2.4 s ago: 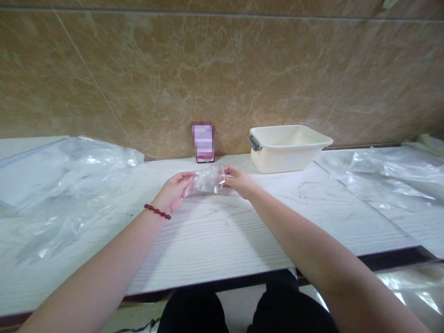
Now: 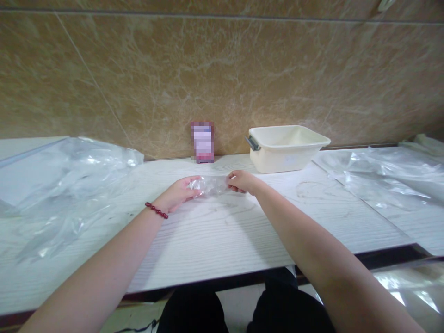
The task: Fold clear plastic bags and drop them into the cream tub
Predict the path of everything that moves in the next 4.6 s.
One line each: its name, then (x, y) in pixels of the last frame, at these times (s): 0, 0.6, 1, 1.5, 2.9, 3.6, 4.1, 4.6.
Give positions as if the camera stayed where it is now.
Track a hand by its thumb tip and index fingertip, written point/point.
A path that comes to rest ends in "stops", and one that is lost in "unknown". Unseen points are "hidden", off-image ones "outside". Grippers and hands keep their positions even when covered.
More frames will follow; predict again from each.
clear plastic bag: (210, 186) (206, 194) (207, 195) (210, 192) (217, 171) (244, 129) (289, 135) (284, 146)
left hand: (203, 192)/(204, 179) (209, 198)/(215, 186) (203, 205)/(212, 187) (205, 196)/(206, 184) (210, 191)/(208, 175) (208, 186)/(207, 175) stops
right hand: (226, 182)/(228, 182) (210, 191)/(206, 184) (210, 197)/(211, 184) (217, 195)/(222, 181) (222, 171)/(222, 171) (251, 127)/(250, 129) (293, 134)/(295, 135) (291, 143)/(291, 144)

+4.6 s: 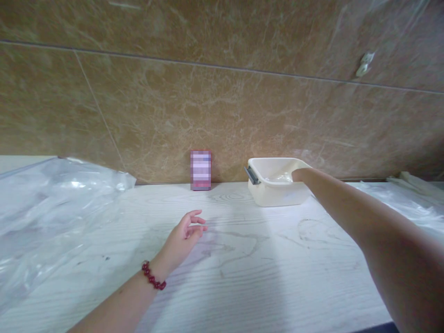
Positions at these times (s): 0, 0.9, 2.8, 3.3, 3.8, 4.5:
left hand: (202, 227)/(202, 213) (204, 230)/(204, 217) (205, 232)/(208, 221) (206, 233)/(209, 226) stops

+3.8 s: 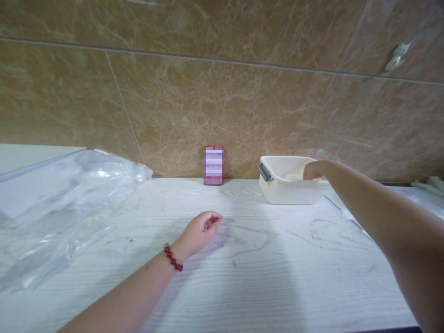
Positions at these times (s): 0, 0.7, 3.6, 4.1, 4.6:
clear plastic bag: hidden hidden (188, 227) (221, 253) (237, 240)
left hand: (219, 224)/(222, 219) (215, 222)/(220, 218) (177, 192)/(184, 204) (220, 236)/(208, 208) (208, 230)/(208, 210)

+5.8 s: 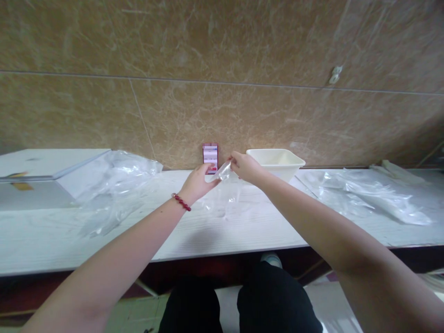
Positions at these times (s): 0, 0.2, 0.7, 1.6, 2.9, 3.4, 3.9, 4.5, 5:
clear plastic bag: (222, 190) (220, 185) (223, 162) (212, 199) (212, 204) (212, 204) (213, 206) (217, 205) (216, 208)
left hand: (219, 180)/(215, 168) (211, 169)/(214, 169) (204, 151)/(208, 155) (206, 218)/(213, 214) (221, 227)/(223, 213) (224, 229)/(224, 213) (220, 219)/(218, 206) (212, 201)/(211, 189) (201, 197)/(199, 186)
right hand: (231, 163)/(227, 162) (229, 176)/(230, 166) (235, 153)/(235, 155) (231, 217)/(224, 213) (216, 207)/(209, 203) (220, 200)/(215, 191) (226, 199)/(225, 191) (216, 221)/(221, 203) (243, 197)/(244, 192)

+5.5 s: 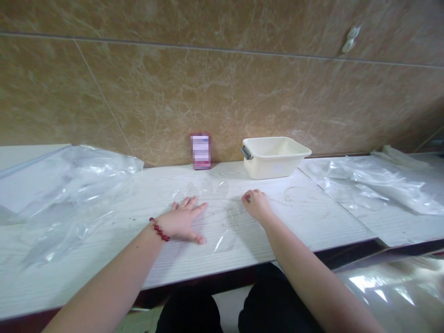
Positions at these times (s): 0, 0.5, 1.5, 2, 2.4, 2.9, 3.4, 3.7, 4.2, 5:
left hand: (201, 243)/(206, 204) (232, 238)/(233, 213) (221, 208)/(225, 204) (219, 209)/(222, 205) (220, 209)/(221, 205) (216, 210)/(221, 204) (211, 213)/(216, 206) (207, 201)/(208, 197) (225, 232)/(226, 210) (177, 190)/(173, 188)
right hand: (245, 197)/(244, 199) (236, 203)/(241, 191) (239, 204)/(234, 203) (234, 210)/(230, 207) (232, 214)/(228, 208) (232, 215)/(227, 206) (232, 217)/(227, 205) (232, 217)/(228, 205) (233, 219)/(227, 205) (235, 202)/(232, 195)

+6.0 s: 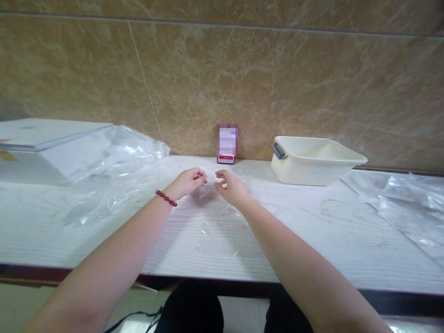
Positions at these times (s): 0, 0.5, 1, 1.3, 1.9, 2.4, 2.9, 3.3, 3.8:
left hand: (206, 177)/(207, 180) (213, 184)/(211, 174) (212, 191)/(212, 180) (206, 186)/(207, 186) (210, 194)/(214, 190) (209, 190)/(211, 183) (210, 191)/(216, 187) (210, 199)/(217, 190) (209, 200)/(216, 193)
right hand: (216, 185)/(215, 175) (217, 186)/(215, 177) (220, 183)/(217, 182) (231, 188)/(225, 189) (232, 194)/(226, 195) (233, 195)/(226, 197) (231, 197)/(222, 199) (232, 194)/(224, 198) (232, 193)/(225, 193)

